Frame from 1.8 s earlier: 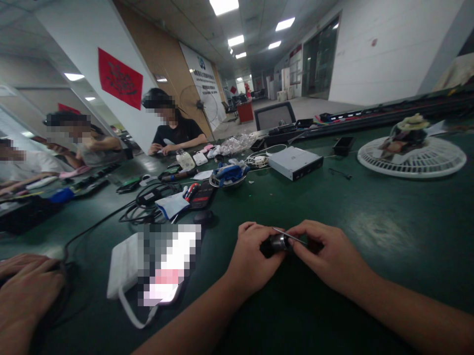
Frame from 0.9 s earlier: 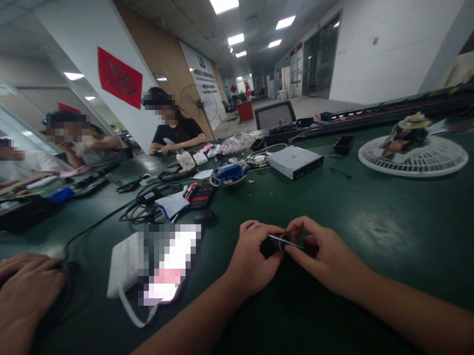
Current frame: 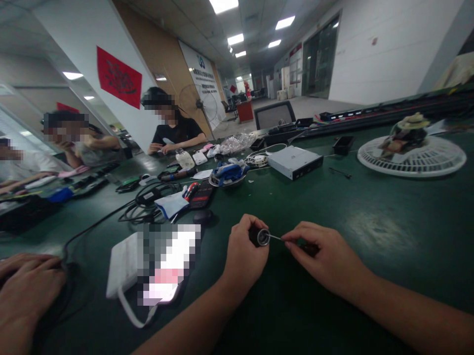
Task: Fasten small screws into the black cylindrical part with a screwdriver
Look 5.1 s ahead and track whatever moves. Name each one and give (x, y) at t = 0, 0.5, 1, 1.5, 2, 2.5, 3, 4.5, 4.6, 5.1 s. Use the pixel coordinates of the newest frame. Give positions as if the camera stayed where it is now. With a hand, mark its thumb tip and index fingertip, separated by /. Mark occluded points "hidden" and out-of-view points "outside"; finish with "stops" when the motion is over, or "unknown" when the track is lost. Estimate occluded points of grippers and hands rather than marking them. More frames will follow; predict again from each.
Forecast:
black cylindrical part: (260, 237) (263, 239) (256, 228) (260, 226) (273, 236) (274, 236) (275, 241) (260, 234) stops
small black-handled screwdriver: (299, 244) (299, 245) (301, 243) (309, 238) (309, 234) (312, 234) (311, 235) (300, 247) stops
small round metal insert: (264, 238) (278, 247) hidden hidden hidden (287, 234) (287, 239) (268, 233) (269, 234) (270, 236)
left hand: (262, 239)/(263, 231) (264, 244)/(269, 234) (262, 231)/(260, 221) (267, 230)/(266, 213) (281, 244)/(283, 225) (281, 245)/(283, 225) (285, 252)/(288, 233) (260, 239)/(268, 227) (261, 240)/(269, 229) (261, 240)/(271, 230)
right hand: (291, 245)/(282, 244) (293, 246)/(283, 246) (285, 256)/(288, 249) (289, 245)/(286, 233) (300, 238)/(288, 225) (295, 234)/(289, 224) (292, 237)/(290, 227) (291, 247)/(276, 243) (291, 248)/(274, 243) (293, 245)/(276, 240)

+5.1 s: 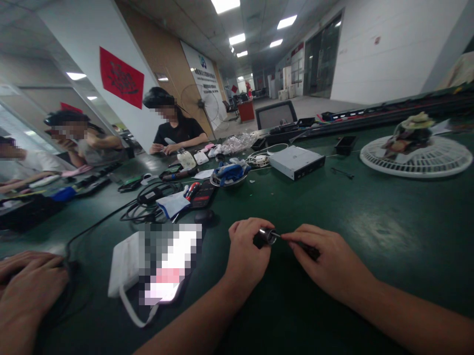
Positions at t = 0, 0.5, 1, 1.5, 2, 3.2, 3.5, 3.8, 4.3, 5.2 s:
black cylindrical part: (263, 238) (264, 236) (264, 239) (257, 229) (265, 229) (276, 254) (279, 255) (279, 252) (262, 239) (263, 241)
small black-handled screwdriver: (304, 247) (300, 249) (305, 250) (300, 251) (307, 232) (305, 248) stops
small round metal insert: (272, 237) (272, 235) (278, 242) (284, 254) hidden hidden hidden hidden (266, 240) (267, 242)
left hand: (263, 241)/(272, 230) (263, 241)/(272, 229) (264, 242)/(275, 232) (262, 232)/(263, 220) (270, 234)/(270, 222) (281, 255)/(298, 251) (284, 262)/(300, 252) (280, 258)/(285, 247) (261, 243)/(263, 235) (269, 242)/(266, 236)
right hand: (294, 246)/(278, 241) (295, 250)/(280, 247) (295, 248)/(279, 244) (288, 262)/(289, 257) (298, 231)/(291, 232) (291, 253)/(285, 245) (292, 254)/(284, 242) (295, 250)/(287, 238) (296, 247)/(287, 245) (297, 250)/(284, 248)

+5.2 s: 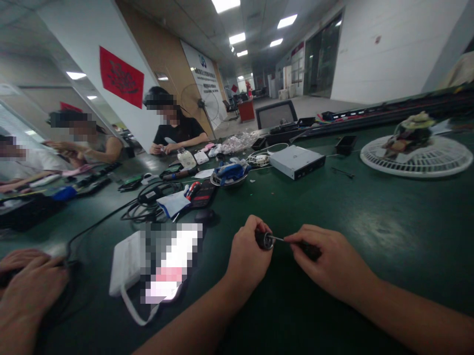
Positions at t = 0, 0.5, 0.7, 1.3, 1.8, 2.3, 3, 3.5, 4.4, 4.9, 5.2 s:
black cylindrical part: (264, 240) (264, 239) (263, 240) (262, 237) (262, 238) (262, 236) (264, 238) (262, 232) (273, 240) (276, 246) (277, 247)
small black-handled screwdriver: (304, 247) (304, 254) (305, 249) (302, 251) (304, 248) (302, 249) (305, 245) (302, 245) (310, 239) stops
small round metal insert: (268, 241) (269, 241) (268, 240) (268, 238) (269, 238) (268, 235) (288, 247) hidden hidden hidden hidden
left hand: (269, 241)/(266, 235) (263, 243)/(268, 235) (262, 242)/(268, 235) (262, 242)/(266, 235) (262, 241)/(268, 234) (262, 241)/(268, 233) (262, 241)/(270, 231) (265, 236)/(269, 224) (277, 244)/(285, 234) (287, 250)/(293, 235) (289, 253)/(295, 236)
right hand: (297, 249)/(284, 247) (297, 255)/(286, 255) (299, 250)/(288, 249) (297, 253)/(285, 253) (297, 247)/(281, 243) (297, 249)/(281, 244) (295, 245)/(284, 242) (289, 244)/(288, 250) (290, 240)/(286, 238) (290, 244)/(288, 238) (290, 245)/(291, 240)

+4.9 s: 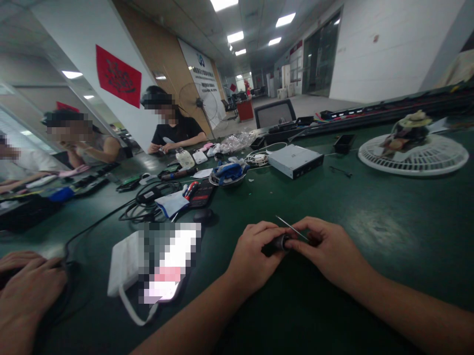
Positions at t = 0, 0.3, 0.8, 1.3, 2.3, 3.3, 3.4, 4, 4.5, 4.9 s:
black cylindrical part: (274, 246) (275, 247) (276, 249) (259, 235) (264, 237) (266, 240) (266, 240) (266, 241) (262, 236) (250, 230)
small black-handled screwdriver: (308, 240) (308, 240) (306, 241) (299, 242) (303, 243) (299, 248) (300, 249) (301, 250) (299, 252) (301, 242)
small round metal insert: hidden hidden hidden (262, 236) (271, 237) (273, 240) (273, 240) (272, 241) (270, 237) (274, 237)
left hand: (285, 249)/(291, 234) (287, 252)/(293, 235) (286, 252)/(292, 239) (258, 239)/(263, 229) (263, 241)/(272, 228) (263, 243)/(278, 232) (262, 243)/(278, 232) (263, 241)/(277, 234) (262, 242)/(269, 229) (250, 238)/(256, 227)
right hand: (288, 243)/(285, 237) (287, 244)/(289, 239) (285, 246)/(290, 244) (294, 247)/(281, 240) (296, 242)/(281, 239) (297, 251)/(284, 248) (296, 251)/(286, 250) (293, 252)/(285, 255) (292, 250)/(276, 244) (290, 244)/(278, 243)

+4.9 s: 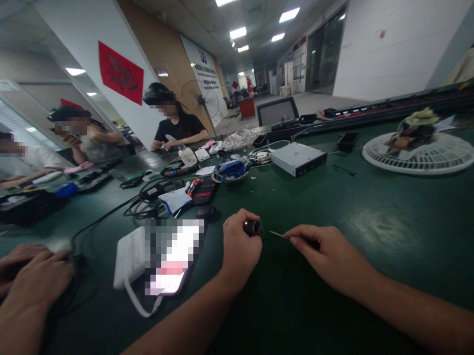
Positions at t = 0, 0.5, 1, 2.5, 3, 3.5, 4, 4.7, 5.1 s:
black cylindrical part: (253, 227) (260, 229) (274, 239) (276, 238) (274, 238) (278, 232) (278, 233) (275, 237) (275, 239)
small black-handled screwdriver: (304, 240) (302, 236) (300, 244) (313, 229) (309, 237) (314, 239) (318, 237) (309, 234) (310, 234)
small round metal insert: (277, 234) (282, 234) (278, 228) (287, 236) (285, 235) (286, 233) (286, 233) (285, 236) (286, 237)
left hand: (252, 235)/(258, 224) (260, 233)/(268, 220) (279, 242)/(282, 216) (285, 244)/(291, 231) (283, 244)/(289, 229) (278, 241)/(285, 226) (280, 243)/(286, 227) (283, 244)/(288, 229) (284, 245)/(290, 232)
right hand: (292, 241)/(281, 240) (297, 239)/(285, 227) (293, 244)/(281, 231) (293, 234)/(289, 235) (292, 238)/(288, 238) (297, 242)/(299, 242) (294, 239)/(292, 235) (292, 240)/(289, 236) (291, 237)/(291, 241)

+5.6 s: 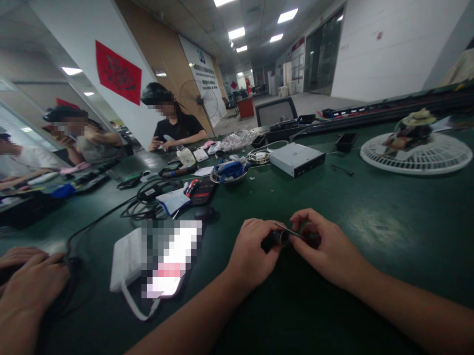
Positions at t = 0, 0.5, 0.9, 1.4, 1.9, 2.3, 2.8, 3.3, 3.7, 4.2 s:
black cylindrical part: (274, 239) (261, 230) (264, 231) (263, 231) (262, 232) (264, 233) (259, 226) (269, 230) (271, 233) (275, 241)
small black-handled screwdriver: (305, 238) (303, 237) (305, 239) (304, 238) (302, 246) (300, 243) (294, 258) (315, 227) stops
small round metal insert: (284, 238) (267, 231) (270, 231) (271, 230) (269, 232) (280, 258) (280, 258) (289, 235) (286, 236) (286, 239)
left hand: (279, 243)/(285, 233) (261, 235)/(266, 224) (263, 237)/(269, 227) (262, 237)/(270, 226) (261, 238)/(270, 227) (263, 237)/(271, 227) (262, 230)/(263, 217) (272, 236)/(275, 223) (274, 240)/(278, 226) (282, 246)/(288, 236)
right hand: (293, 237)/(289, 227) (295, 238)/(283, 235) (296, 239)/(283, 235) (297, 239)/(285, 237) (295, 245)/(282, 243) (295, 246)/(283, 241) (287, 270)/(300, 273) (293, 238)/(311, 239) (293, 236)/(319, 239) (294, 238)/(317, 241)

